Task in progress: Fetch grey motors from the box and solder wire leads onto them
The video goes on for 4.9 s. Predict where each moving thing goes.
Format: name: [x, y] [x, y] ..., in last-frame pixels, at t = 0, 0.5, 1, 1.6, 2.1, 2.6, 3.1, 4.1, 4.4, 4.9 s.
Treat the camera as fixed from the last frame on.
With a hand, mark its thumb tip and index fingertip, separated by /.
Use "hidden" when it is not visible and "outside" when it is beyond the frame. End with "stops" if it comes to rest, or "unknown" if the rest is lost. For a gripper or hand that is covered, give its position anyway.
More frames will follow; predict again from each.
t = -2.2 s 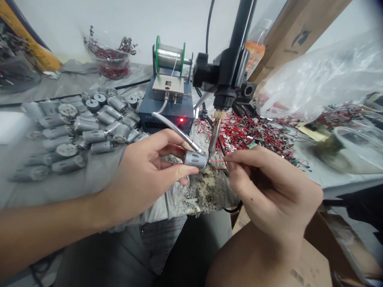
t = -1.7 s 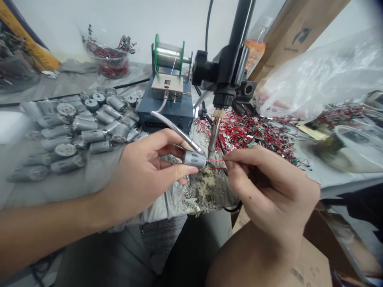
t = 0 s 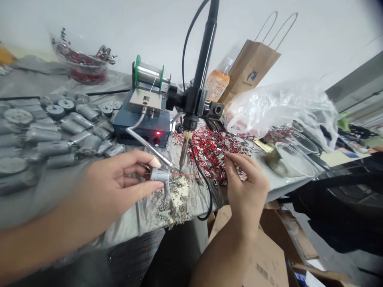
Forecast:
grey cylindrical motor: [160, 175] [161, 173] [164, 175] [162, 175] [162, 176] [166, 174] stops
red wire lead: hidden hidden hidden hidden hidden [216, 164] [213, 168] [194, 173] [193, 173] [190, 173]
left hand: [159, 181]/[154, 169] [163, 178]/[156, 168] [170, 183]/[161, 171] [168, 182]/[161, 171] [168, 185]/[162, 173] [165, 186]/[168, 168] [172, 175]/[167, 170] [172, 173]/[168, 167] [172, 180]/[167, 167] [171, 177]/[168, 168]
right hand: [230, 159]/[225, 155] [210, 164]/[206, 166] [222, 163]/[217, 164] [214, 165]/[210, 165] [223, 164]/[218, 164] [224, 169]/[221, 159] [219, 171]/[215, 170] [205, 174]/[200, 176] [206, 175]/[200, 175] [202, 175]/[198, 177]

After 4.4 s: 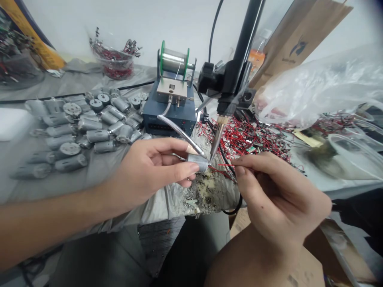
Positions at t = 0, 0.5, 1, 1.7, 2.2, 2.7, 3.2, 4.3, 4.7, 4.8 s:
right hand: [240, 168]/[234, 168] [235, 168]/[231, 170] [233, 167]/[231, 168] [231, 167]/[227, 167] [230, 168]/[224, 169] [227, 168]/[223, 169] [235, 165]/[229, 166] [233, 166]/[226, 167] stops

